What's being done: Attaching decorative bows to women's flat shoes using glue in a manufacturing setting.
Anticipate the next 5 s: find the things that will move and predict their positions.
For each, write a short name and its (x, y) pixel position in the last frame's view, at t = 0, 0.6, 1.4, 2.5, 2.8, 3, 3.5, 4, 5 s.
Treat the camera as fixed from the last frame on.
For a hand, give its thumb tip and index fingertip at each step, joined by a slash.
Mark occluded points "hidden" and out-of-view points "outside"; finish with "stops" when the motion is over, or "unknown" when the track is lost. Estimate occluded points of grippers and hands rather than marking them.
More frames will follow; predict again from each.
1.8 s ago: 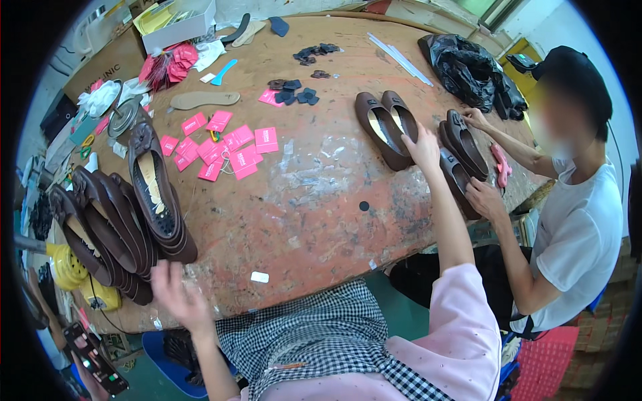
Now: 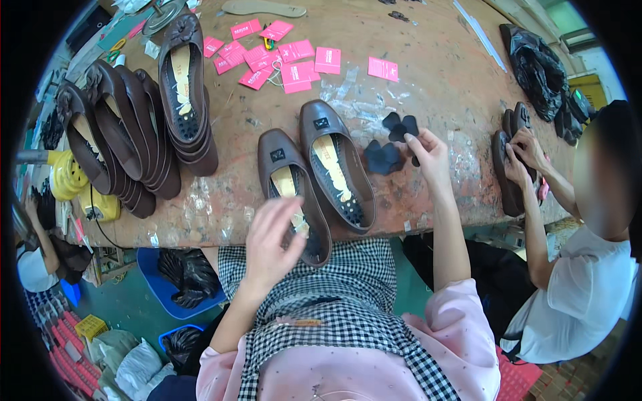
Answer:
brown flat shoe: (291, 192) (282, 207) (280, 214) (290, 217) (288, 217) (289, 217) (288, 218) (283, 216) (280, 204)
brown leather flower bow: hidden (395, 202) (391, 206) (266, 173) (266, 175) (266, 173) (264, 175) (271, 173) (273, 170)
black flower bow: (400, 126) (419, 150) stops
left hand: (304, 235)/(296, 197) (298, 285)/(318, 249) (260, 190)/(279, 177) (257, 186)/(283, 169) (257, 186)/(283, 171) (258, 184)/(284, 171) (254, 187)/(284, 172) (249, 188)/(279, 177) (343, 264)/(340, 227)
right hand: (405, 143)/(404, 135) (426, 208)/(426, 195) (404, 209)/(403, 200) (282, 179)/(282, 172) (282, 179)/(278, 172) (286, 179)/(276, 170) (283, 182)/(277, 170) (306, 166)/(301, 157) (435, 193)/(437, 183)

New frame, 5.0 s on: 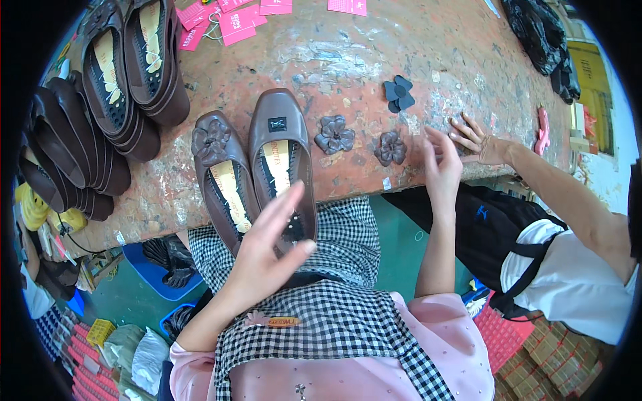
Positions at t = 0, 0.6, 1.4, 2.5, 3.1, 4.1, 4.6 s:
brown leather flower bow: (389, 147) (385, 147) (382, 153) (378, 174) (376, 168) (277, 119) (274, 122)
left hand: (307, 241)/(300, 196) (248, 147)/(281, 135) (236, 142)/(275, 124) (238, 139)/(278, 124) (238, 139)/(278, 124) (249, 138)/(290, 121) (251, 139)/(290, 124)
right hand: (420, 144)/(421, 132) (394, 155)/(391, 149) (388, 158)/(396, 155) (397, 165)/(401, 162) (386, 179)/(387, 169) (295, 129)/(294, 121) (287, 129)/(289, 123)

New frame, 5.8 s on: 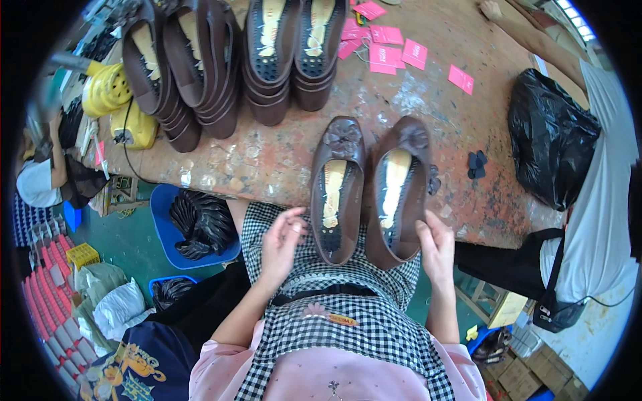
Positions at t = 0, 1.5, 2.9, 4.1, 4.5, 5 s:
brown flat shoe: (398, 190) outside (333, 15) stops
brown leather flower bow: (412, 134) outside outside stops
left hand: (298, 223)/(303, 208) (340, 189)/(349, 168) (280, 186)/(279, 170) unknown
right hand: (416, 221)/(411, 214) (337, 28)/outside (353, 146)/(351, 125) (342, 147)/(344, 121) stops

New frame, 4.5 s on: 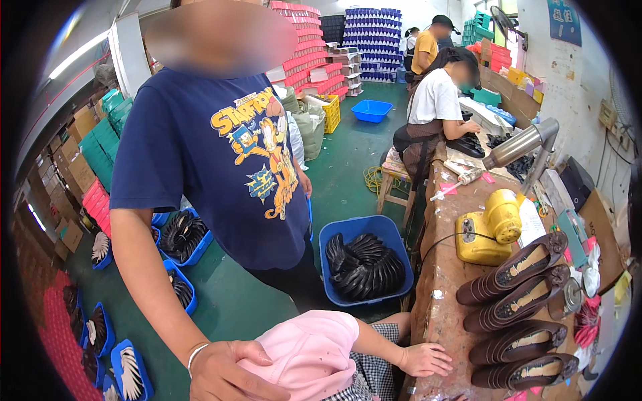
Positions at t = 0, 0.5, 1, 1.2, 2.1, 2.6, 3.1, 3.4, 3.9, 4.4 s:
brown flat shoe: (537, 371) (537, 371) (537, 371) (537, 371) (537, 371) (537, 371) (543, 374) (541, 397) (565, 358) hidden
brown leather flower bow: (568, 365) (568, 365) (568, 365) (568, 365) (568, 365) (568, 365) (569, 369) (564, 392) (592, 353) hidden
stack of brown flat shoes: (517, 374) (517, 374) (517, 374) (517, 374) (517, 374) (517, 374) (522, 376) (519, 391) (547, 354) outside
stack of brown flat shoes: (518, 343) (518, 343) (518, 343) (518, 343) (518, 343) (518, 343) (518, 343) (518, 343) (506, 346) outside
right hand: (450, 396)/(468, 393) (451, 395)/(468, 392) (451, 395)/(468, 392) (450, 398)/(469, 395) outside/(463, 398) outside (502, 383)/(508, 381) outside (517, 367)/(531, 364) outside

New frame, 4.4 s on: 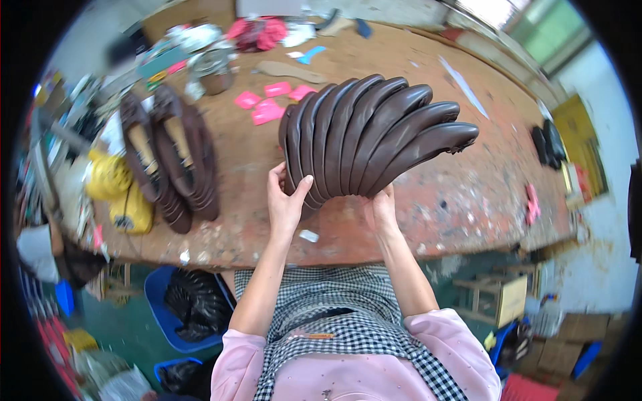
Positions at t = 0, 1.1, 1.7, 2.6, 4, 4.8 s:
brown flat shoe: (426, 150) (441, 208) (441, 208) hidden hidden hidden
stack of brown flat shoes: (381, 135) (428, 193) (428, 193) hidden hidden hidden
stack of brown flat shoes: (309, 150) (387, 180) (387, 180) hidden hidden hidden
stack of brown flat shoes: (189, 152) (189, 152) (250, 157) (433, 184) hidden hidden
left hand: (308, 176)/(288, 163) (162, 232)/(145, 223) (223, 190)/(229, 180) (402, 199)/(383, 160) (198, 195)/(178, 194) (199, 193)/(179, 191)
right hand: (369, 175)/(370, 162) (257, 194)/(263, 160) (271, 188)/(268, 172) (452, 221)/(445, 225) (277, 206)/(270, 188) (278, 203)/(271, 185)

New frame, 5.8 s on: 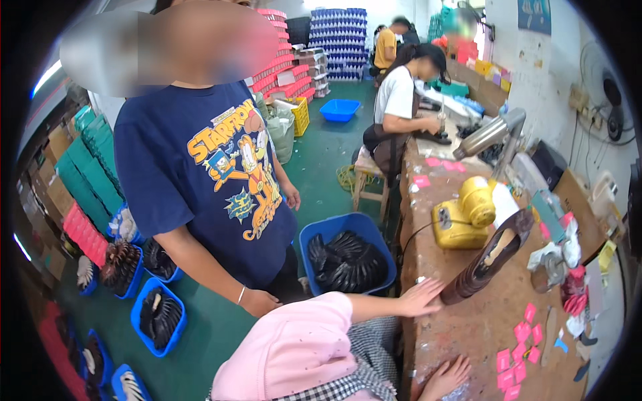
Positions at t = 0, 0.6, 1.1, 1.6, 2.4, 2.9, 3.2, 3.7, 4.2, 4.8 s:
right hand: (450, 362)/(463, 357) (446, 359)/(461, 353) (466, 339)/(452, 342) (410, 343)/(403, 355) (424, 357)/(414, 368) (424, 353)/(415, 360) (444, 337)/(442, 352) (425, 355)/(421, 369) (394, 347)/(396, 363) (397, 347)/(394, 361)

